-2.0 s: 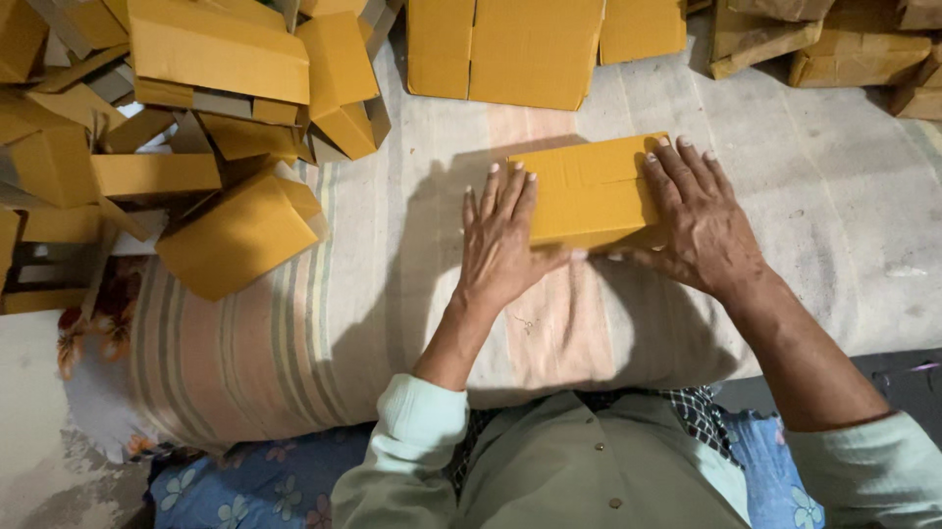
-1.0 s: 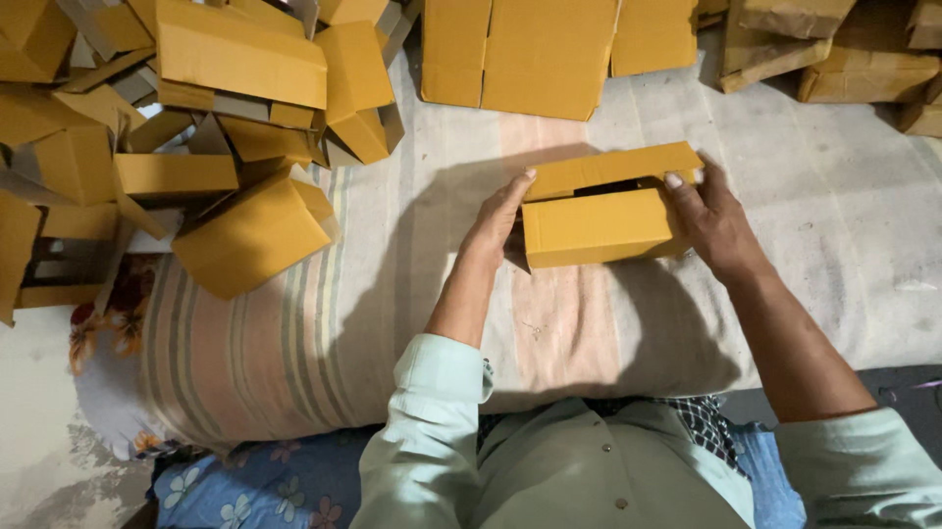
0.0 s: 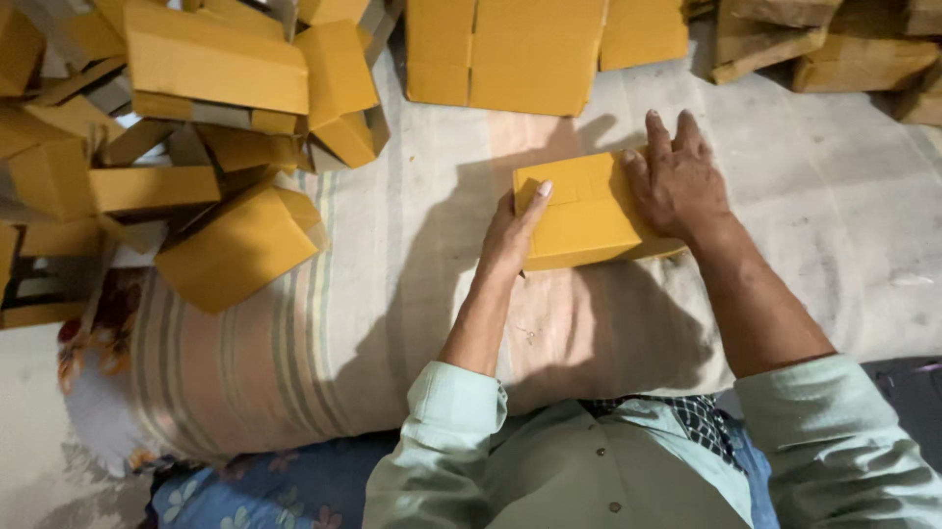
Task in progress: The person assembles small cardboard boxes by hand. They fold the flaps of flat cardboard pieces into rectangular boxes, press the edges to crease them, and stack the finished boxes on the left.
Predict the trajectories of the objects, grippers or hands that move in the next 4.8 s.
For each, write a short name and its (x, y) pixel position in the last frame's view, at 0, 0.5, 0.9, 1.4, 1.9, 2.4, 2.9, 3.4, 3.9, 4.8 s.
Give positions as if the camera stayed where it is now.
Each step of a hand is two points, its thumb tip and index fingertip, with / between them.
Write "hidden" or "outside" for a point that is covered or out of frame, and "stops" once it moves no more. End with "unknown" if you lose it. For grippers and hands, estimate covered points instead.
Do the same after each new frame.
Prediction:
small yellow cardboard box: (598, 210) (605, 230) (610, 221) (598, 241) (594, 241) (595, 246) (595, 252) (594, 252) (600, 250) (594, 244)
left hand: (546, 185)/(546, 184) (574, 244)/(519, 169) (557, 260)/(530, 207) (578, 311)/(523, 236) (550, 250)/(503, 203) (563, 273)/(552, 230) (529, 276)/(510, 238) (555, 246)/(548, 205) (576, 217)/(553, 201) (573, 202)/(559, 202)
right hand: (626, 155)/(657, 110) (696, 169)/(668, 168) (647, 222)/(671, 166) (636, 299)/(652, 240) (652, 250)/(697, 188) (623, 247)/(651, 192) (528, 239)/(538, 194) (569, 230)/(585, 187) (622, 224)/(641, 184) (584, 202)/(600, 199)

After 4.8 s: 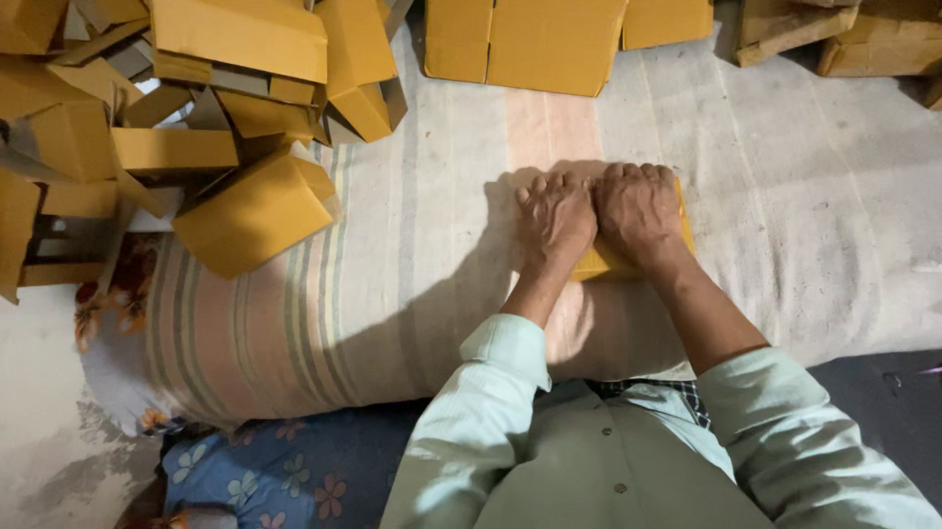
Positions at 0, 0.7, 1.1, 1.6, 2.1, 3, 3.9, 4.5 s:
left hand: (587, 185)/(573, 184) (583, 174)/(570, 183) (581, 190)/(569, 173) (578, 278)/(557, 220) (575, 288)/(568, 222) (583, 281)/(568, 220) (587, 220)/(566, 183) (579, 180)/(571, 182)
right hand: (598, 185)/(614, 183) (608, 185)/(622, 186) (626, 190)/(649, 160) (621, 261)/(648, 197) (649, 258)/(632, 206) (629, 262)/(610, 215) (598, 223)/(617, 174) (592, 187)/(602, 184)

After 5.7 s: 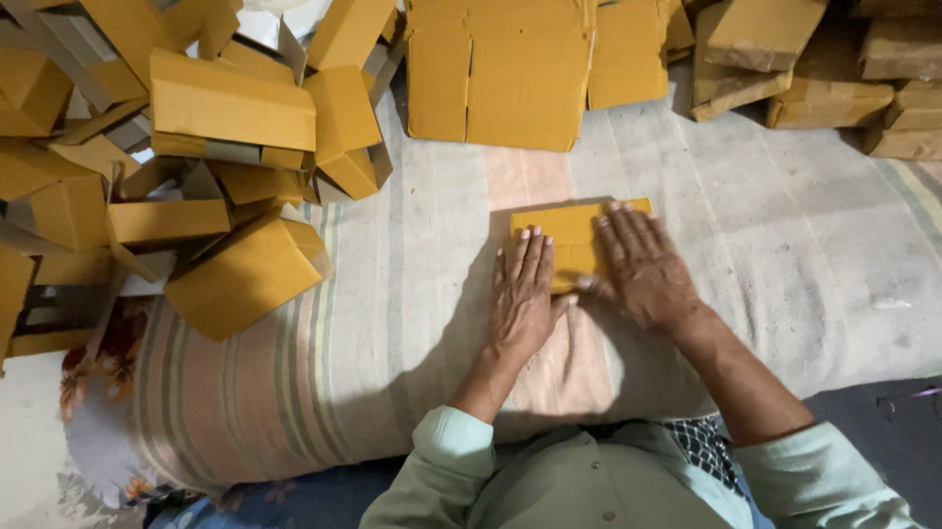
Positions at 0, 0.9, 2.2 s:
left hand: (573, 293)/(546, 238) (553, 202)/(540, 207) (549, 284)/(557, 223)
right hand: (575, 278)/(597, 212) (600, 199)/(612, 197) (630, 286)/(623, 225)

